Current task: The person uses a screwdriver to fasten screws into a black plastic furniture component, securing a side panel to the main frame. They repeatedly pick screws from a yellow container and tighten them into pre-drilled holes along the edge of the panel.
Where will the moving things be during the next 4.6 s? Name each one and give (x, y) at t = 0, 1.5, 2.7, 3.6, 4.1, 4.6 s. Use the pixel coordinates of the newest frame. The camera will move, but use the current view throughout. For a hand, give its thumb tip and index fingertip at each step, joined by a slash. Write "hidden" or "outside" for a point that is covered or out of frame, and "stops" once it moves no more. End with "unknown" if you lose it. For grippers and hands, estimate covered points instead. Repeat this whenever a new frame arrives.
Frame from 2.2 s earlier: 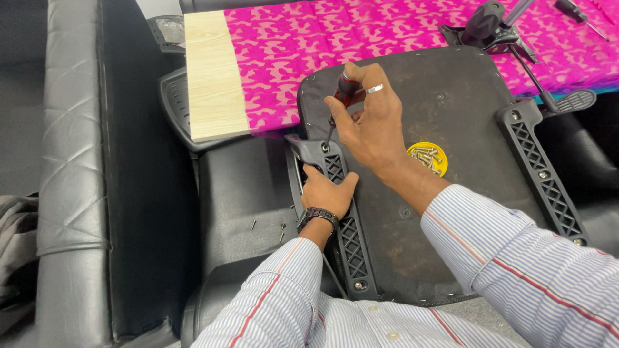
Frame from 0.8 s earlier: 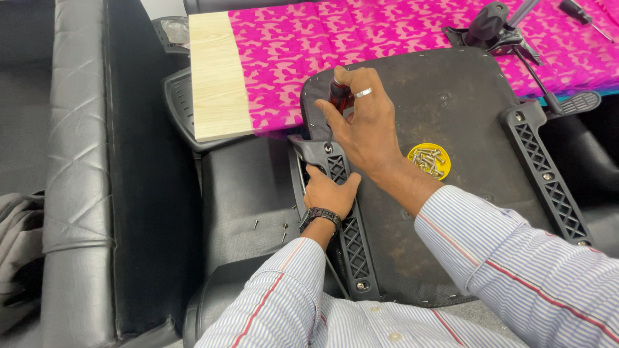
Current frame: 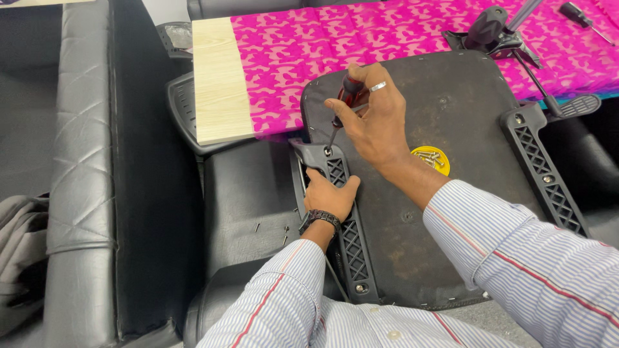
red and black screwdriver: (345, 103) (316, 127) (333, 112) (388, 162) (407, 228) (407, 233)
left hand: (357, 180)/(308, 171) (360, 176)/(312, 168) (359, 177)/(313, 169) (354, 179)/(308, 168) (361, 182)/(309, 165) (362, 198)/(314, 168)
right hand: (329, 100)/(350, 72) (316, 131)/(305, 97) (322, 113)/(329, 82) (376, 121)/(372, 110) (368, 210)/(371, 200) (370, 211)/(374, 206)

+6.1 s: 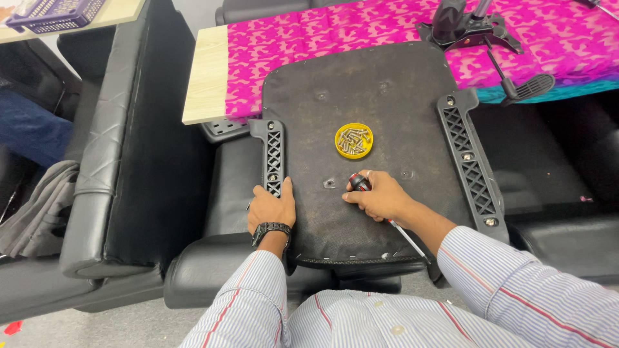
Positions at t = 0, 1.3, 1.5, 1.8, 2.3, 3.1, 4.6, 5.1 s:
red and black screwdriver: (384, 210) (381, 207) (382, 208) (381, 206) (419, 206) (418, 210) (403, 168) (448, 170)
yellow container of screws: (354, 140) (353, 140) (353, 139) (353, 140) (350, 153) (367, 185) (364, 177) (389, 157)
left hand: (289, 180)/(268, 198) (337, 141)/(328, 141) (336, 141)/(335, 139) (333, 142)/(336, 142) (333, 158)/(330, 158) (351, 182)/(345, 180) (346, 179)/(350, 176) (368, 161)/(369, 160)
right hand: (346, 197)/(350, 192) (344, 199)/(349, 192) (343, 198)/(348, 193) (343, 196)/(348, 192) (380, 182)/(383, 181) (386, 188)/(391, 188) (380, 171)/(399, 179) (410, 154)/(409, 153)

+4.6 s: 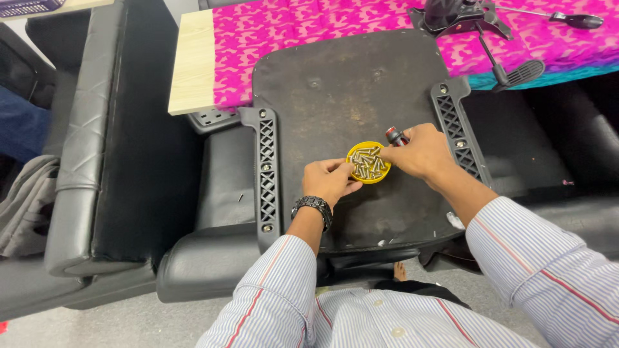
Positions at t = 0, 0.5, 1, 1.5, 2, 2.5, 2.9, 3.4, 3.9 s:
red and black screwdriver: (406, 151) (451, 149) (454, 140) (438, 126) (437, 129) (435, 124) (450, 138) (452, 145) (453, 155)
yellow container of screws: (368, 162) (390, 141) (392, 136) (346, 120) (345, 120) (369, 124) (381, 127) (381, 211) (379, 215)
left hand: (351, 166)/(354, 163) (371, 146)/(371, 146) (372, 145)/(370, 144) (333, 130)/(328, 126) (330, 129)/(326, 127) (356, 130)/(348, 129) (365, 132)/(359, 133) (362, 205)/(357, 200) (356, 188)/(350, 183)
right hand: (384, 155)/(404, 161) (412, 136)/(411, 136) (414, 118)/(412, 127) (421, 139)/(428, 125) (416, 140)/(433, 121) (415, 133)/(428, 118) (420, 134)/(424, 125) (415, 135)/(422, 131) (429, 126)/(434, 123)

